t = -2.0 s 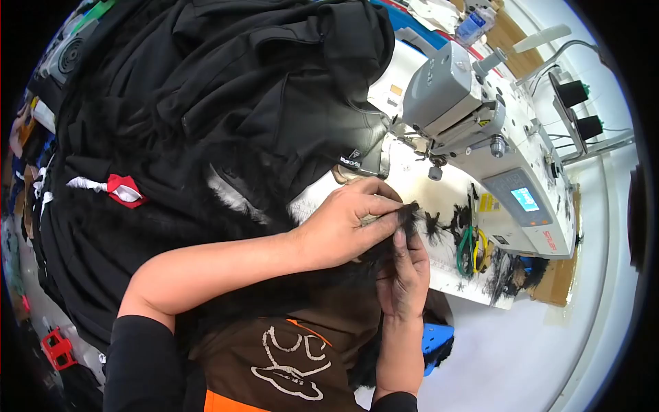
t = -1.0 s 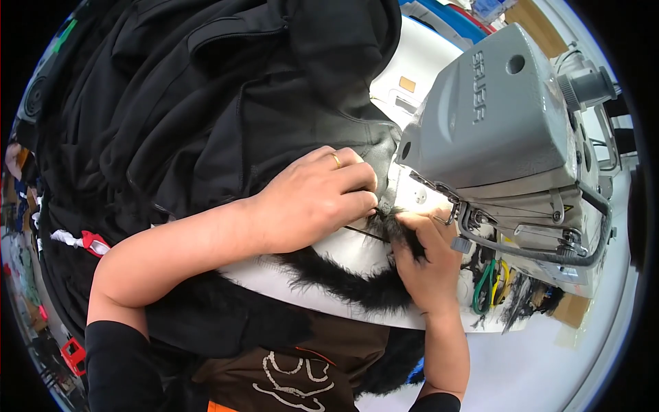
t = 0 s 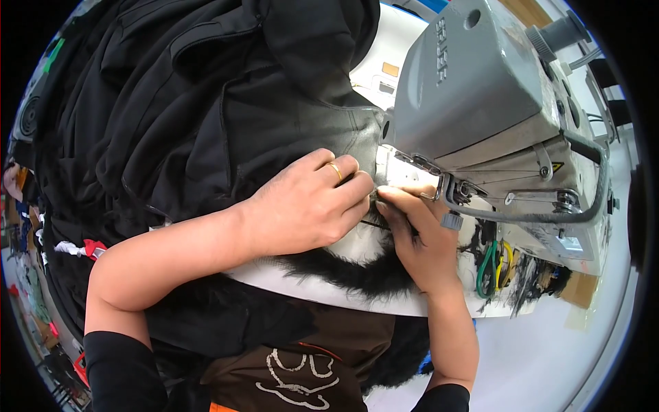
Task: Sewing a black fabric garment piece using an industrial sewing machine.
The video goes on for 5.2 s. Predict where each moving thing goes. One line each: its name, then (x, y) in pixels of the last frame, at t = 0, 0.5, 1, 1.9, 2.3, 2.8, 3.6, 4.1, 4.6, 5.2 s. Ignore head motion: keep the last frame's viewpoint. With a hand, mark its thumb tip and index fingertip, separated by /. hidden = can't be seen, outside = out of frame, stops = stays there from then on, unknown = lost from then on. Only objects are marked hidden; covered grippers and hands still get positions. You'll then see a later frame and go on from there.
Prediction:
black zippered jacket: (245, 99) (241, 95) (243, 88) (239, 79) (241, 76) (237, 79) (239, 76) (239, 80) (231, 90) (245, 90)
black fur trim strip: (335, 272) (323, 270) (322, 269) (328, 239) (326, 237) (330, 236) (328, 236) (328, 234) (315, 260) (342, 242)
left hand: (342, 211)/(345, 198) (353, 202)/(348, 195) (354, 197)/(351, 190) (351, 172)/(354, 164) (346, 174)/(345, 166) (348, 176)/(343, 170) (340, 183)/(358, 174) (352, 178)/(360, 169) (351, 203)/(350, 188) (367, 198)/(357, 186)
right hand: (386, 208)/(387, 193) (380, 212)/(384, 201) (379, 208)/(383, 197) (399, 195)/(393, 178) (387, 187)/(397, 188) (382, 180)/(398, 182) (396, 182)/(395, 172) (402, 184)/(397, 173) (379, 206)/(393, 197) (328, 236)/(344, 227)

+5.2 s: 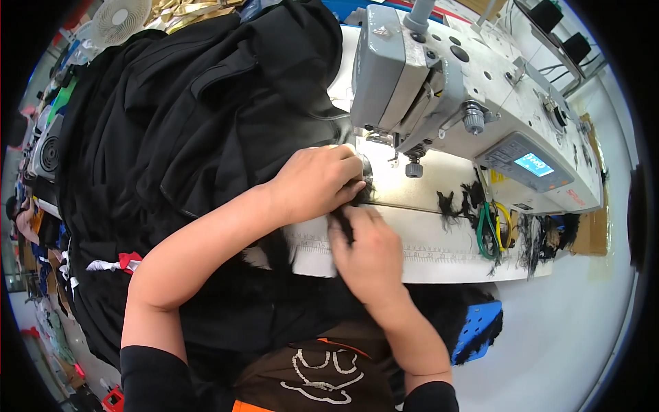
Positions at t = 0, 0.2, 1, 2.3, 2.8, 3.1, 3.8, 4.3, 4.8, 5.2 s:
black zippered jacket: (249, 115) (249, 116) (245, 121) (248, 131) (247, 123) (246, 118) (244, 110) stops
black fur trim strip: (345, 227) (321, 230) (322, 265) (328, 271) (328, 269) (324, 260) (340, 244) (342, 245) (346, 244) (347, 244)
left hand: (359, 186)/(349, 178) (358, 190)/(353, 182) (349, 186)/(348, 176) (344, 191)/(349, 182) (340, 202)/(345, 187) (331, 195)/(349, 177) (335, 163)/(350, 152) (335, 170)/(338, 161) (336, 167)/(340, 157) (335, 161)/(335, 157)
right hand: (333, 224)/(344, 214) (310, 224)/(329, 214) (367, 194)/(364, 176) (379, 193)/(367, 178) (375, 190)/(372, 181) (374, 191)/(374, 183) (386, 177)/(386, 166) (392, 176)/(393, 167) (389, 166)/(392, 160) (391, 164)/(393, 157)

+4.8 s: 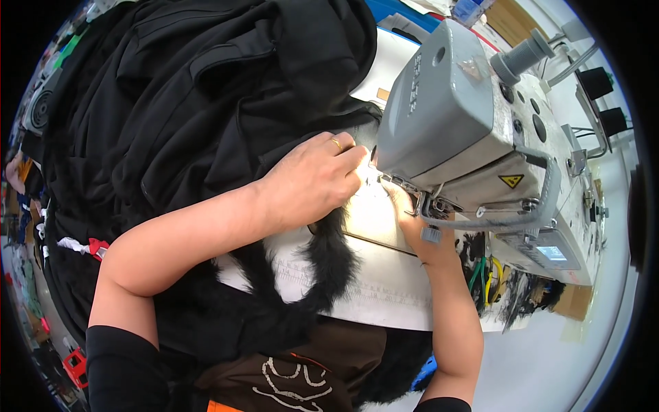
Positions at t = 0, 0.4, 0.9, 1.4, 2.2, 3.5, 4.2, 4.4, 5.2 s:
black zippered jacket: (247, 99) (244, 99) (251, 115) (251, 117) (250, 113) (247, 113) (247, 78) (228, 94) (255, 106)
black fur trim strip: (331, 270) (332, 269) (324, 290) (291, 279) (293, 279) (332, 221) (280, 265) (279, 265) (314, 246)
left hand: (339, 188)/(345, 178) (339, 181)/(340, 176) (325, 223)/(336, 201) (308, 220)/(320, 202) (326, 212)/(338, 197) (304, 254)/(310, 205) (264, 144)/(258, 130) (217, 160)/(218, 124) (275, 259)/(269, 260)
right hand: (393, 193)/(398, 187) (396, 191)/(399, 184) (383, 218)/(381, 209) (379, 220)/(377, 211) (407, 228)/(392, 213) (364, 208)/(364, 195) (347, 218)/(347, 206) (344, 219)/(341, 205) (346, 221)/(341, 201)

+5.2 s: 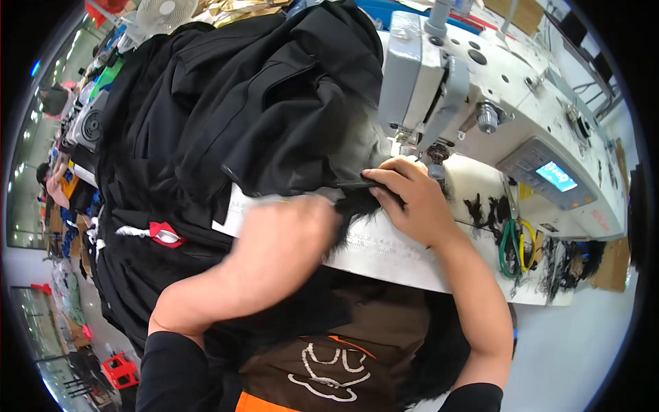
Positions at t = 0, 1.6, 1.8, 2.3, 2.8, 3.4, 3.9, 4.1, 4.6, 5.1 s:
black zippered jacket: (288, 105) (280, 100) (278, 95) (286, 97) (288, 96) (291, 93) (288, 93) (286, 87) (288, 100) (283, 89)
black fur trim strip: (348, 213) (378, 180) (380, 175) (400, 174) (406, 172) (413, 170) (419, 168) (419, 164) (391, 175) (370, 177)
left hand: (314, 225)/(309, 224) (357, 171)/(357, 163) (360, 171)/(365, 159) (365, 168)/(371, 158) (367, 165)/(372, 155) (368, 163)/(378, 151) (365, 157)/(376, 146) (363, 153)/(371, 141) (355, 174)/(368, 160) (353, 152)/(364, 133)
right hand: (376, 192)/(369, 175) (434, 191)/(427, 179) (435, 185)/(435, 177) (451, 195)/(440, 180) (455, 199)/(449, 187) (456, 194)/(453, 186) (449, 186)/(447, 175) (448, 181)/(449, 176) (428, 189)/(424, 176) (424, 190)/(419, 178)

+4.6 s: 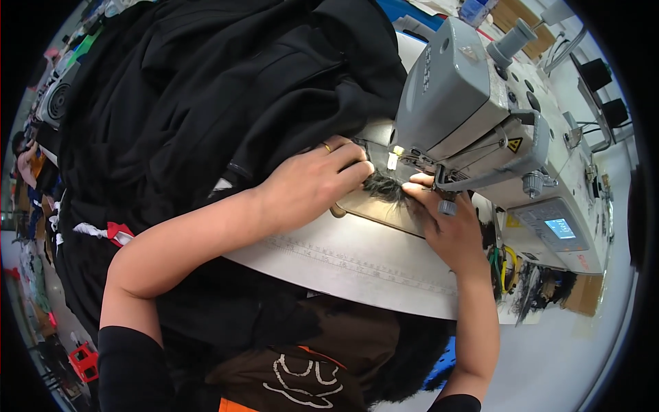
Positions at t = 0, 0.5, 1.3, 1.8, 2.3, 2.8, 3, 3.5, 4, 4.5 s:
black zippered jacket: (280, 89) (276, 75) (277, 71) (284, 76) (286, 78) (280, 74) (278, 75) (284, 81) stops
black fur trim strip: (383, 188) (360, 187) (334, 184) (366, 186) (375, 190) (382, 194) (379, 197) (386, 196) (387, 198) (398, 186)
left hand: (345, 183)/(362, 170) (346, 159)/(363, 139) (296, 162)/(313, 153) (343, 166)/(363, 151) (355, 174)/(360, 167) (340, 184)/(369, 175) (344, 189)/(367, 180) (344, 201)/(367, 179) (337, 198)/(361, 180) (347, 181)/(364, 172)
right hand: (419, 206)/(417, 193) (413, 205)/(410, 193) (410, 202)/(414, 193) (415, 203)/(421, 197) (415, 204)/(420, 194) (413, 202)/(416, 191) (411, 203)/(416, 194) (421, 204)/(425, 198) (432, 213)/(426, 202) (440, 206)/(441, 199)

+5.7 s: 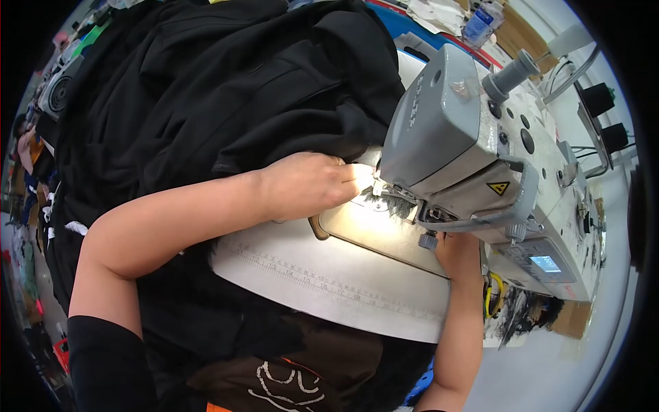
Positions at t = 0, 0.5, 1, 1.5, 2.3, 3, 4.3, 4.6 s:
black zippered jacket: (276, 88) (276, 92) (280, 98) (282, 103) (290, 90) (296, 97) stops
black fur trim strip: (393, 206) (396, 200) (366, 212) (375, 222) (227, 257) (233, 259) (241, 258) (243, 259)
left hand: (332, 197)/(338, 191) (327, 189)/(333, 186) (334, 201)/(349, 190) (325, 211)/(345, 198) (330, 188)/(346, 179) (332, 193)/(333, 188) (337, 187)/(334, 180) (337, 184)/(342, 176)
right hand: (431, 232)/(437, 228) (431, 230)/(435, 223) (407, 227)/(408, 208) (415, 230)/(399, 213) (432, 237)/(428, 225) (434, 235)/(439, 235) (436, 226)/(444, 229) (436, 229)/(440, 225)

